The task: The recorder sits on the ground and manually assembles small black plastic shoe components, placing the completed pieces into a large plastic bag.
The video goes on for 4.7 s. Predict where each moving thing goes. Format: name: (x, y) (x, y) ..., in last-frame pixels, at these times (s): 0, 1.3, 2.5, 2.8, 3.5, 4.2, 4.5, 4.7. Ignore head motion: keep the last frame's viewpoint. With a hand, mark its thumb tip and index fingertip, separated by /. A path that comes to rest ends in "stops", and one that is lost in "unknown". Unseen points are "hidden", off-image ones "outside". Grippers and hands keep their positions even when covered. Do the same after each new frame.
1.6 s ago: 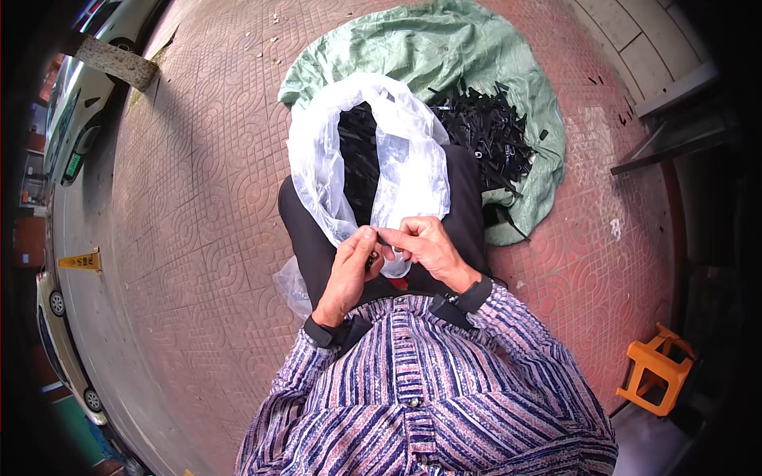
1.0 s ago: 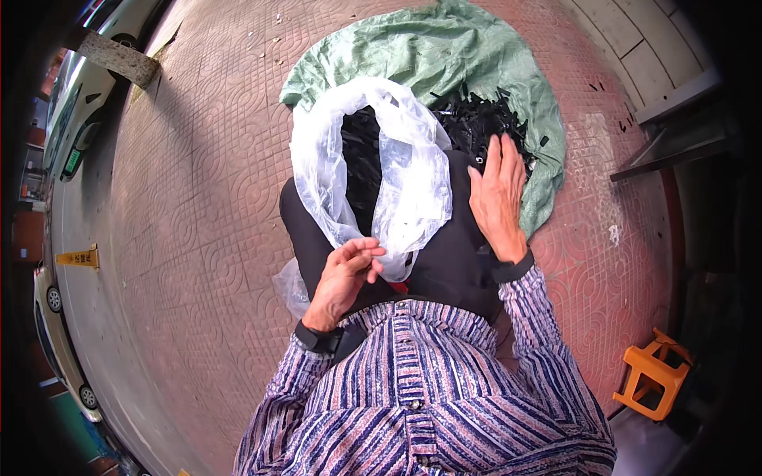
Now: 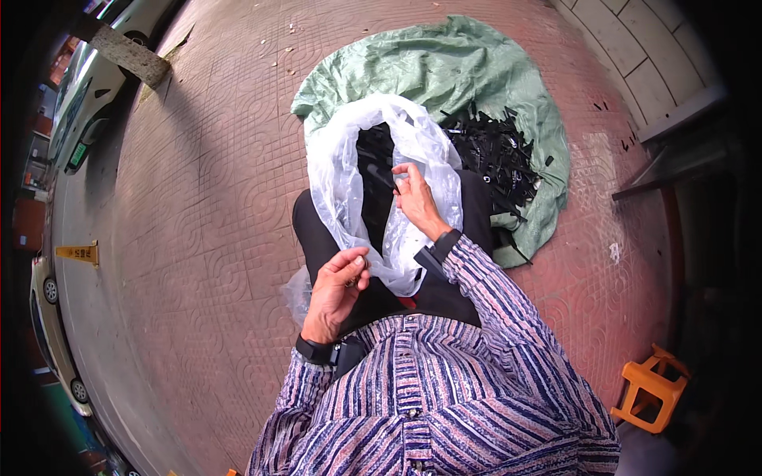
small black shoe strap: (386, 180) (380, 267) (398, 245) (398, 243) (401, 247) (396, 249) (397, 240) (388, 253)
left hand: (358, 260)/(365, 250) (387, 275)/(386, 261) (399, 253)/(394, 245) (390, 244)/(392, 237) (393, 249)/(395, 244) (397, 255)/(396, 252) (380, 244)/(388, 239) (376, 250)/(386, 243)
right hand: (401, 182)/(397, 179) (402, 269)/(400, 276) (405, 228)/(400, 247) (410, 226)/(404, 244) (410, 232)/(407, 251) (400, 257)/(402, 254) (402, 271)/(396, 247) (404, 261)/(400, 243)

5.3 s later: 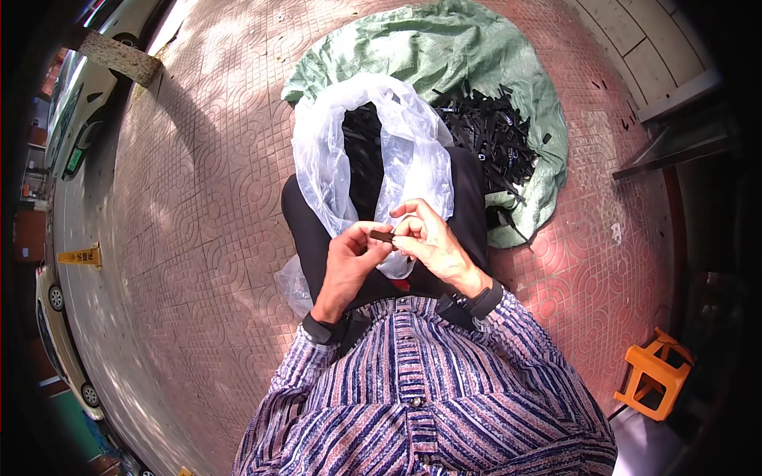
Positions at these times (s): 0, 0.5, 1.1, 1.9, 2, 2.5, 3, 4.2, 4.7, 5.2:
small black shoe strap: (382, 237) (392, 244) (382, 250) (389, 240) (410, 202) hidden hidden hidden hidden hidden
small black shoe strap: hidden hidden hidden hidden hidden hidden (388, 185) (373, 247) (379, 254) (389, 234)
left hand: (389, 243)/(389, 234) (389, 248)/(387, 240) (393, 261)/(393, 250) (389, 245)/(391, 235) (379, 243)/(384, 233) (354, 250)/(369, 247) (351, 231)/(356, 227) (383, 255)/(385, 238) (394, 260)/(394, 244) (390, 243)/(387, 235)
right hand: (399, 241)/(394, 217) (396, 227)/(389, 234) (388, 251)/(394, 261) (403, 240)/(404, 239) (430, 213)/(429, 212) (360, 199)/(361, 190) (388, 187)/(384, 173) (398, 251)/(392, 246) (400, 249)/(403, 255) (390, 238)/(390, 234)

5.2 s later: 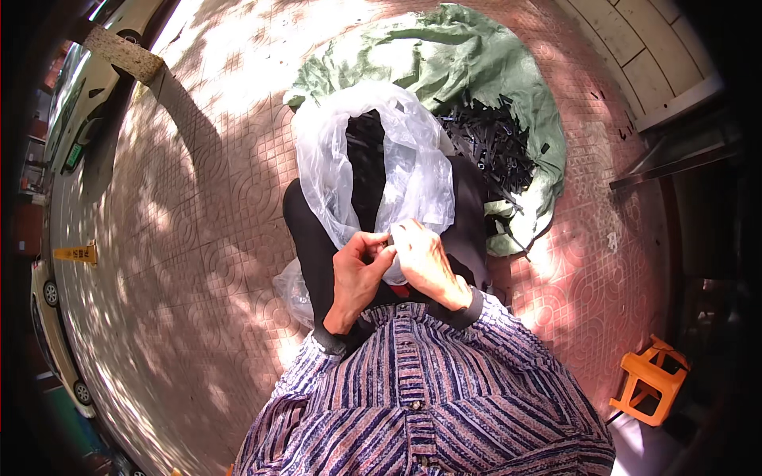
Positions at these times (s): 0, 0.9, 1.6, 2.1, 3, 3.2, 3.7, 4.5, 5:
small black shoe strap: (389, 240) (392, 240) (399, 241) (399, 241) (375, 245) (369, 245) (389, 245) stops
left hand: (390, 249)/(387, 241) (379, 242)/(385, 238) (390, 250)/(389, 249) (386, 248)/(388, 246) (386, 243)/(384, 236) (370, 240)/(376, 236) (366, 247)/(377, 240) (388, 251)/(391, 239) (390, 254)/(387, 245)
right hand: (390, 244)/(390, 240) (392, 224)/(391, 237) (392, 234)/(394, 241) (391, 231)/(394, 242) (387, 257)/(378, 245) (382, 266)/(377, 244) (389, 258)/(392, 229) (397, 252)/(397, 226) (389, 243)/(381, 245)

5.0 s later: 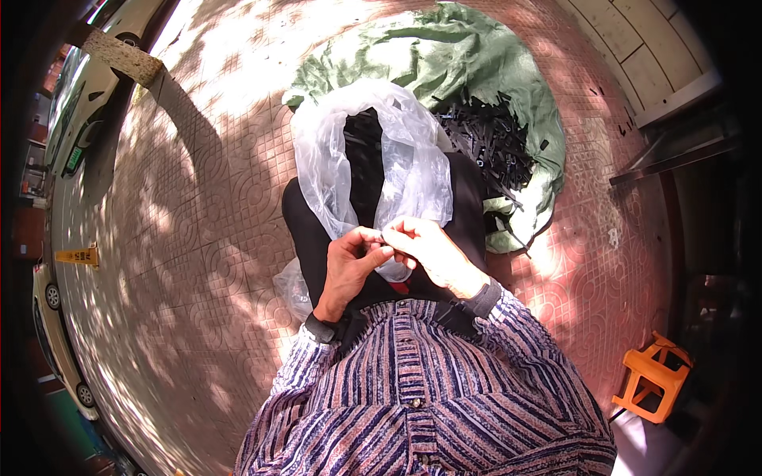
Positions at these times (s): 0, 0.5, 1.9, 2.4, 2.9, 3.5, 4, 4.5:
small black shoe strap: (386, 243) (392, 246) (397, 253) (394, 256) (388, 238) hidden hidden hidden
small black shoe strap: hidden hidden hidden hidden hidden hidden (384, 163) (396, 217)
left hand: (389, 250)/(386, 241) (395, 253)/(392, 241) (383, 242)/(386, 252) (386, 245)/(389, 252) (379, 241)/(381, 242) (347, 259)/(352, 255) (348, 256)/(355, 252) (363, 237)/(366, 221)
right hand: (387, 239)/(380, 241) (404, 238)/(403, 236) (395, 263)/(401, 257) (395, 255)/(403, 256) (406, 240)/(405, 245) (370, 199)/(369, 191) (378, 175)/(382, 174) (411, 228)/(400, 215)

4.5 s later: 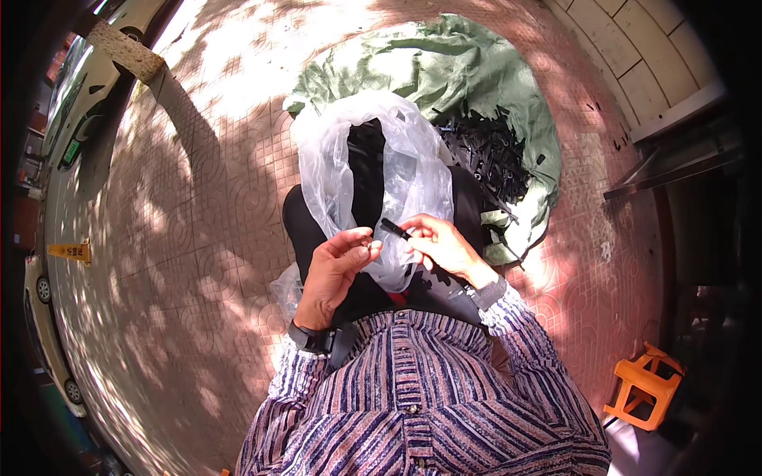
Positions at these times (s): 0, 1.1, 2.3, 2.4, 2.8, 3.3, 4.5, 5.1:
small black shoe strap: (396, 230) (378, 272) (390, 249) (390, 248) (391, 249) (391, 253) (390, 261) (384, 250)
left hand: (365, 249)/(368, 233) (391, 280)/(390, 265) (388, 257)/(384, 248) (386, 254)/(385, 246) (383, 252)/(387, 245) (382, 254)/(386, 251) (377, 259)/(388, 255) (386, 258)/(387, 249)
right hand: (412, 241)/(401, 228) (399, 270)/(402, 277) (394, 237)/(391, 247) (393, 238)/(391, 248) (393, 236)/(392, 250) (394, 238)/(390, 253) (397, 266)/(396, 241) (394, 263)/(375, 237)

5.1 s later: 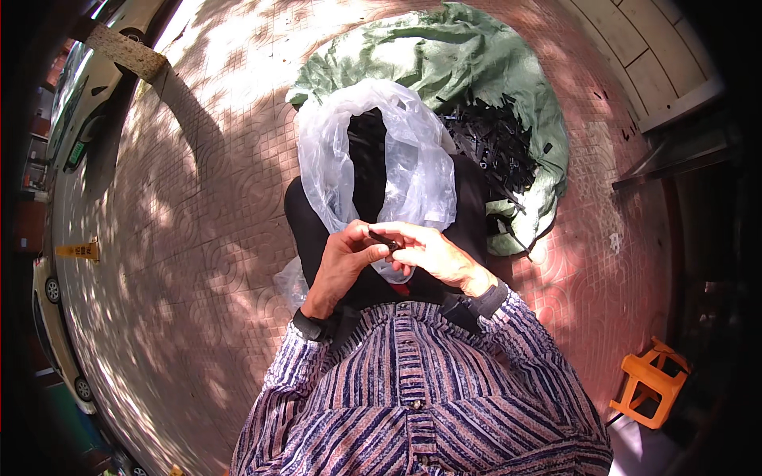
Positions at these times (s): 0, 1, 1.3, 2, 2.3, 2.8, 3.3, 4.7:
translucent white plastic bag of black straps: (376, 164) (376, 164) (376, 164) (371, 169) (368, 171) (372, 187) (370, 155) (378, 216)
small black shoe strap: (383, 240) (386, 256) (391, 250) hidden hidden hidden hidden hidden
left hand: (386, 248)/(387, 239) (397, 265)/(396, 251) (385, 246)/(396, 241) (370, 209)/(367, 201) (327, 213)/(319, 185) (344, 272)/(336, 252) (300, 152)/(299, 144) (260, 201)/(260, 190)
right hand: (393, 254)/(374, 227) (398, 255)/(395, 262) (402, 236)/(391, 251) (484, 174)/(494, 150) (380, 196)/(375, 191) (413, 229)/(416, 217) (407, 121)/(426, 122) (382, 145)/(387, 143)

